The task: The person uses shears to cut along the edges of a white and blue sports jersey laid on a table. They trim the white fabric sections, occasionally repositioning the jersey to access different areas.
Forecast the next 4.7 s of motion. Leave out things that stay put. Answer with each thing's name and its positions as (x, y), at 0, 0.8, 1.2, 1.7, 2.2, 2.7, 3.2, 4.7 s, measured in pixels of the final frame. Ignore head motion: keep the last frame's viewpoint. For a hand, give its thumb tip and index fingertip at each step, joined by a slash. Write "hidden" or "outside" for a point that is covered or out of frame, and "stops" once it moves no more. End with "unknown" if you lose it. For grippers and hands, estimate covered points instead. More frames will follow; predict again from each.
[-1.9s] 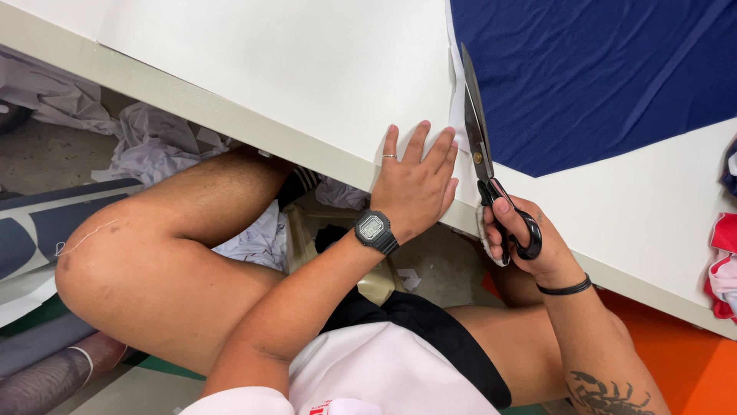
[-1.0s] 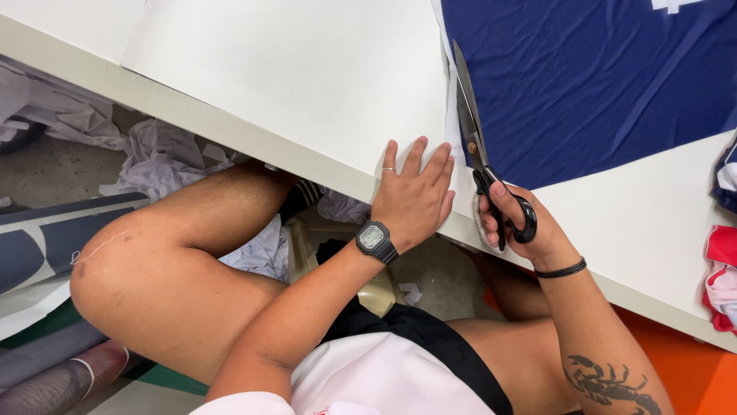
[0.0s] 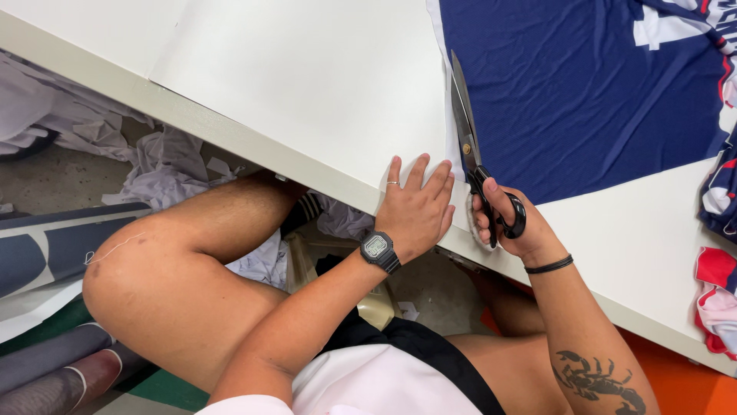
black-handled shears: (471, 157) (468, 150) (467, 144) (466, 131) (463, 132) (462, 111) (461, 104) (453, 68)
white fabric edge strip: (451, 120) (450, 121) (449, 118) (450, 114) (448, 116) (448, 113) (446, 110) (440, 98)
right hand: (490, 177)/(477, 205) (490, 168)/(476, 200) (491, 163)/(473, 195) (483, 149)/(472, 181) (479, 150)/(471, 181) (481, 126)/(469, 162) (480, 118)/(468, 157) (467, 72)/(460, 116)

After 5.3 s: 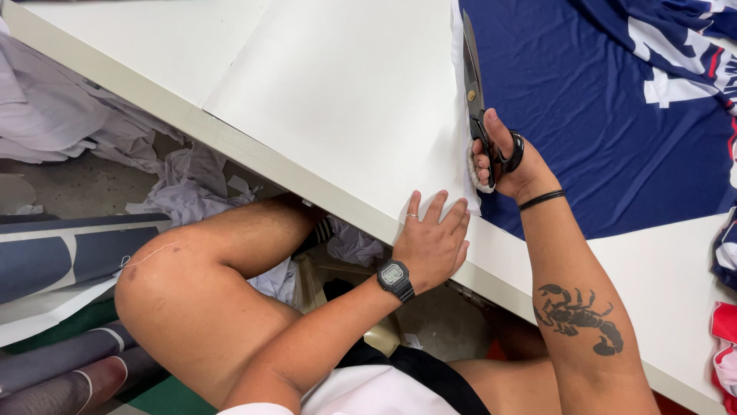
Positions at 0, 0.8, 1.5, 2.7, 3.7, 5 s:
black-handled shears: (476, 104) (536, 186) (584, 267) (481, 181) (473, 143) (469, 144)
navy jersey with white number: (601, 118) (601, 118) (658, 180) (593, 125) stops
white fabric edge strip: (462, 138) (466, 140) (455, 184) (440, 102) (446, 93) (445, 95)
left hand: (465, 243)/(465, 210) (459, 240)/(457, 206) (377, 217)/(375, 193) (443, 104)/(435, 107) (446, 105)/(436, 106) (448, 102)/(437, 91)
right hand: (490, 107)/(479, 147) (516, 239)/(537, 238) (573, 317)/(601, 298) (502, 205)/(484, 233) (483, 161)/(473, 193) (480, 153)/(471, 190)

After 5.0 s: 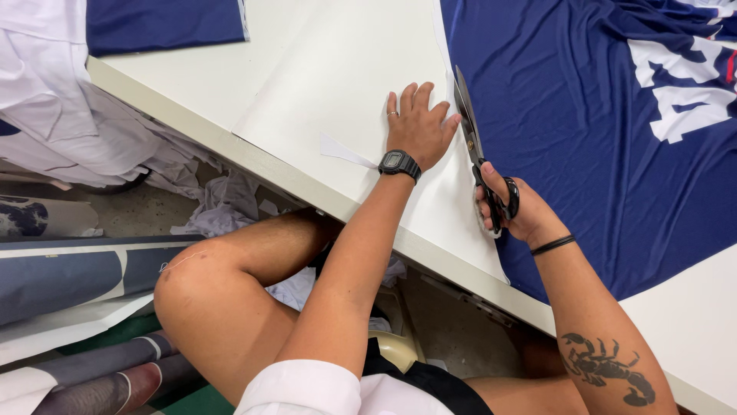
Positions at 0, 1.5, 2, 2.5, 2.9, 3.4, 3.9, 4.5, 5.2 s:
black-handled shears: (476, 154) (470, 126) (467, 107) (464, 103) (460, 91) (458, 85) (455, 68) (452, 54) (451, 41)
white fabric edge strip: (453, 112) (450, 102) (449, 95) (448, 94) (447, 93) (446, 90) (445, 84) (444, 79) (443, 72)
right hand: (485, 162)/(480, 197) (476, 137)/(475, 170) (478, 112)/(473, 149) (477, 104)/(470, 142) (473, 89)/(467, 130) (471, 85)/(466, 125) (465, 67)/(462, 107) (462, 50)/(458, 92) (463, 35)/(459, 77)

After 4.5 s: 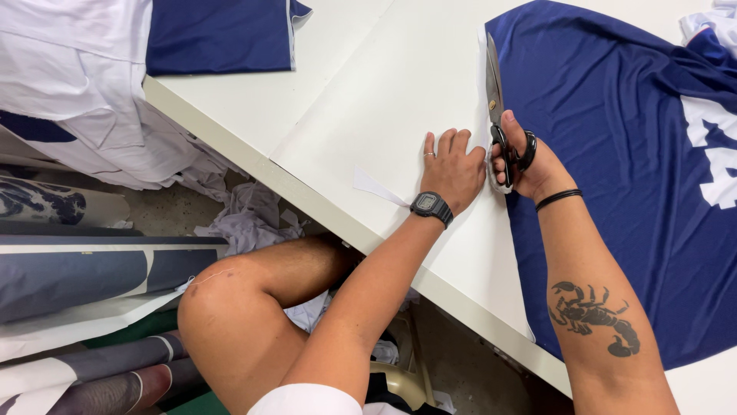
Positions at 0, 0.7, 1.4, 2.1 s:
black-handled shears: (496, 111) (496, 97) (496, 88) (504, 89)
right hand: (507, 109)/(497, 146) (510, 94)/(499, 131) (511, 81)/(496, 117) (514, 86)/(504, 123)

